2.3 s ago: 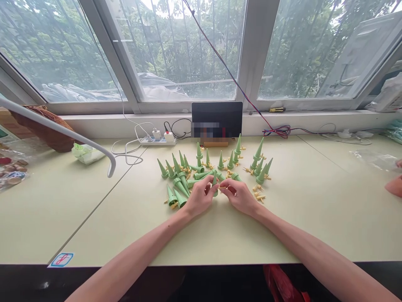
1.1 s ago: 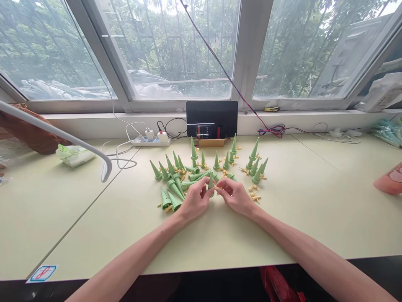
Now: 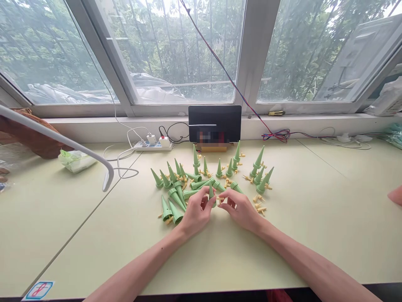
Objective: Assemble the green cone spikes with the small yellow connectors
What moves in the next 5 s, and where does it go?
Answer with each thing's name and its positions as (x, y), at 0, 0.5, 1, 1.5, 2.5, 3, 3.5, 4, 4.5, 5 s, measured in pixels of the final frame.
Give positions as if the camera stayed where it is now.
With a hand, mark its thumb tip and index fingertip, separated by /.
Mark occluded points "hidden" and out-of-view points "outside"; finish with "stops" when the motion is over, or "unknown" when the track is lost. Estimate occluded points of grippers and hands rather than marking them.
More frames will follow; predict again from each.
right hand: (221, 204)/(219, 201) (220, 205)/(219, 203) (219, 205)/(219, 206) (221, 202)/(222, 207) (222, 196)/(223, 198) (222, 198)/(218, 197) (222, 198)/(222, 205) (224, 197)/(228, 208) (220, 202)/(220, 198) (220, 203)/(220, 201)

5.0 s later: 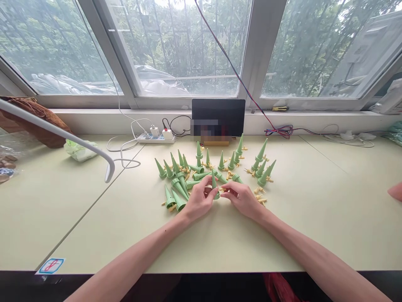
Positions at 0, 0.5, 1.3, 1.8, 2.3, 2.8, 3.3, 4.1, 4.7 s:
left hand: (220, 188)/(219, 183) (221, 193)/(223, 187) (220, 192)/(226, 182) (219, 188)/(220, 175) (220, 191)/(223, 180) (222, 191)/(225, 180) (223, 186)/(224, 185) (222, 186)/(221, 185) (224, 190)/(226, 182)
right hand: (221, 193)/(221, 191) (226, 188)/(227, 198) (224, 187)/(223, 190) (223, 191)/(221, 190) (224, 190)/(226, 197) (225, 187)/(228, 198) (226, 184)/(230, 195) (224, 189)/(226, 194) (225, 184)/(229, 194)

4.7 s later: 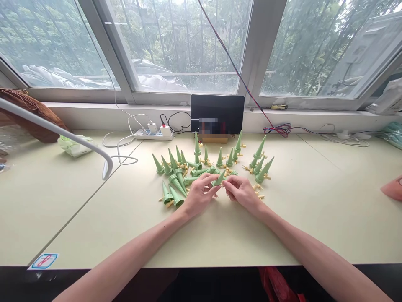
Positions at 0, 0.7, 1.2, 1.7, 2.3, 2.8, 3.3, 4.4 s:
green cone spike: (219, 180) (219, 180) (219, 184) (220, 186) (222, 184) (222, 182) (221, 188) (223, 187)
left hand: (221, 187)/(224, 179) (217, 178)/(214, 191) (220, 183)/(216, 195) (221, 186)/(219, 193) (221, 188)/(225, 187) (215, 178)/(218, 195) (217, 181)/(215, 198) (224, 193)/(221, 194)

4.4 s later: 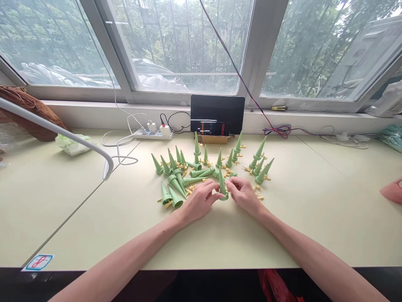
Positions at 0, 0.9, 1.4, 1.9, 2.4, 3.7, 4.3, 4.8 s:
left hand: (224, 194)/(220, 195) (219, 184)/(217, 202) (221, 184)/(222, 204) (225, 190)/(221, 205) (227, 196)/(218, 199) (226, 197)/(224, 192) (219, 191)/(222, 189) (216, 186)/(219, 184)

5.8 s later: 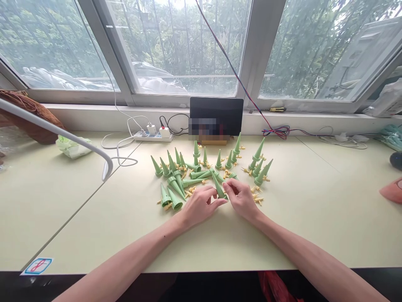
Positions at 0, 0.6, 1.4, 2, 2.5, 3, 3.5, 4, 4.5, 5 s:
green cone spike: (220, 190) (221, 193) (220, 192) (219, 191) (220, 191) (218, 186) (220, 184) (219, 185) (216, 185) (213, 199)
small yellow connector: hidden hidden hidden hidden hidden (221, 189) (221, 194) (221, 193) (219, 187) (218, 202)
left hand: (227, 201)/(213, 204) (225, 199)/(215, 202) (224, 190)/(219, 206) (223, 192)/(212, 207) (223, 192)/(214, 207) (221, 188)/(215, 197) (221, 190)/(219, 201) (221, 190)/(219, 200) (218, 185)/(217, 183) (216, 193)/(216, 190)
right hand: (224, 184)/(228, 195) (223, 183)/(229, 195) (223, 185)/(228, 196) (223, 185)/(229, 196) (222, 185)/(229, 195) (219, 189)/(225, 194) (217, 195)/(224, 199) (218, 195)/(224, 199) (219, 188)/(224, 193) (228, 179)/(231, 189)

